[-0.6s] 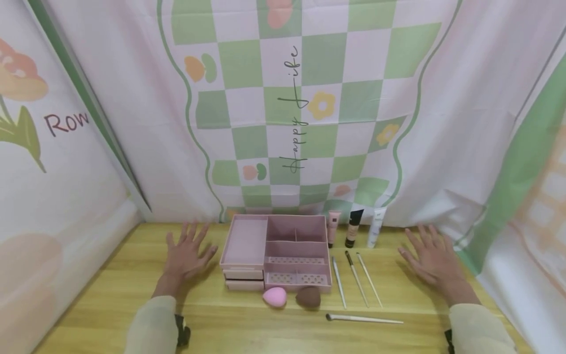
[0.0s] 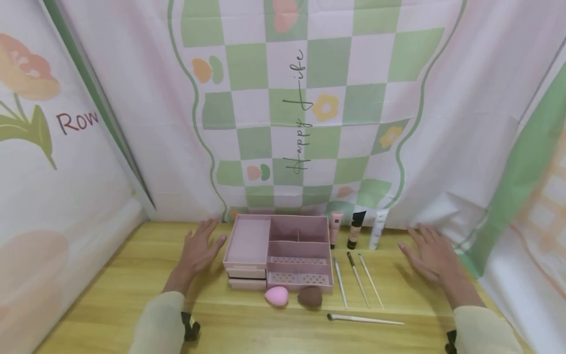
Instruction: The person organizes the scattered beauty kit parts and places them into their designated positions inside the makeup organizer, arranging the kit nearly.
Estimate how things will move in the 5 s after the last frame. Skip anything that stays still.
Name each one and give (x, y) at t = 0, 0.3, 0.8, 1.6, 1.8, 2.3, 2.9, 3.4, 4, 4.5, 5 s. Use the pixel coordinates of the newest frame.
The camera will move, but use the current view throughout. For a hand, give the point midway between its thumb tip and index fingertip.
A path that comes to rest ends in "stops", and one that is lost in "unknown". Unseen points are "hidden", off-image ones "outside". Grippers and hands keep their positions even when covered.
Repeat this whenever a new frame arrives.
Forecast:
left hand: (233, 226) (233, 226) (240, 237) (243, 246) stops
right hand: (415, 235) (411, 233) (403, 240) (390, 270) (387, 276) (385, 282) (384, 284) (385, 283) (386, 282) (386, 282) (381, 277)

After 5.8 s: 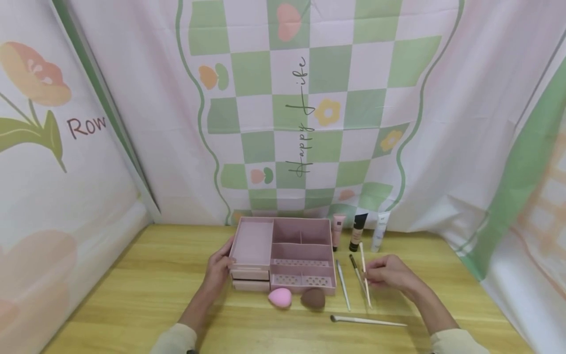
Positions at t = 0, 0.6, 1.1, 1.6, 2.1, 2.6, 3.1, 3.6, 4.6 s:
thin white makeup brush: (365, 275) (356, 271) (349, 267) (340, 264) (330, 260) (319, 258) (312, 256) (305, 251) (285, 246)
right hand: (377, 274) (367, 272) (359, 267) (351, 263) (341, 260) (331, 257) (323, 255) (316, 249) (297, 244)

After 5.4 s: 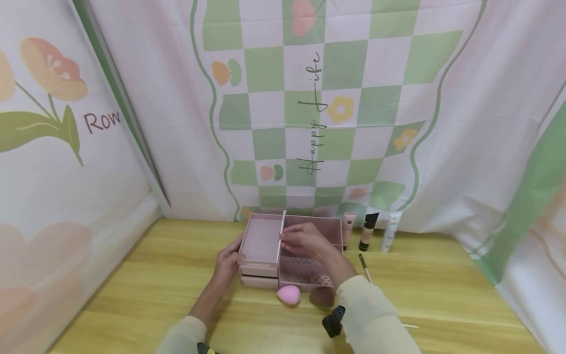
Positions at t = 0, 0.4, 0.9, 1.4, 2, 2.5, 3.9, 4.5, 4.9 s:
thin white makeup brush: (281, 237) (278, 236) (275, 237) (272, 236) (269, 240) stops
right hand: (293, 236) (289, 235) (286, 236) (282, 236) (283, 237) (285, 235) (333, 237) (363, 242) (376, 251)

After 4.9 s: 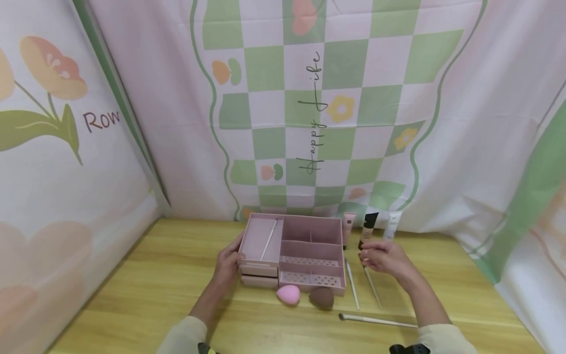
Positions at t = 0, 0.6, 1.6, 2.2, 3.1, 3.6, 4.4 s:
right hand: (375, 251) (384, 266) (385, 286) (385, 287) (386, 286) (384, 283) (376, 274)

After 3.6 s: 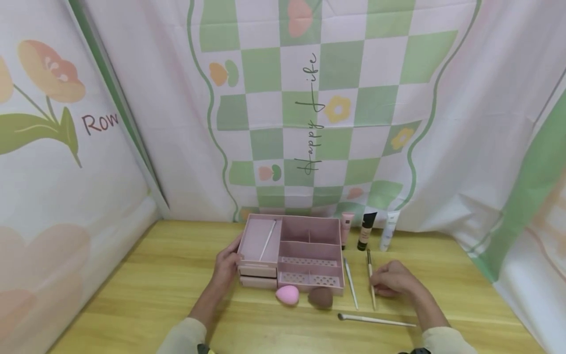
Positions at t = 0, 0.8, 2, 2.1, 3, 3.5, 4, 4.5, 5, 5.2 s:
makeup brush with dark brown tip: (371, 279) (364, 273) (337, 253) (333, 252) (312, 245) (298, 243) (282, 239) (280, 236) stops
right hand: (383, 283) (375, 274) (348, 255) (345, 253) (323, 246) (309, 243) (294, 239) (289, 239) stops

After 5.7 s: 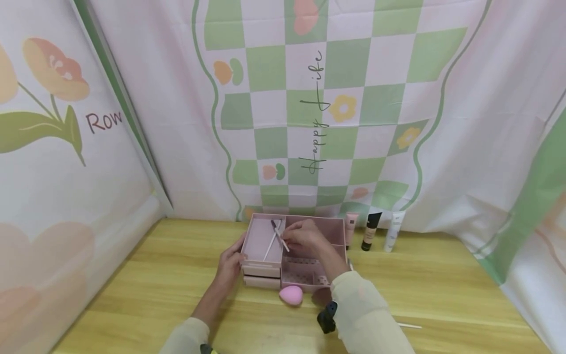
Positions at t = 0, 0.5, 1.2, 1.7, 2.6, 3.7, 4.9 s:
makeup brush with dark brown tip: (280, 236) (259, 240) stops
white makeup brush with silver ferrule: (351, 266) (351, 266) (351, 266) (351, 266) (351, 266) (351, 266) (368, 288)
right hand: (293, 237) (290, 234) (302, 236) (314, 240) (356, 251) (367, 279) (369, 280)

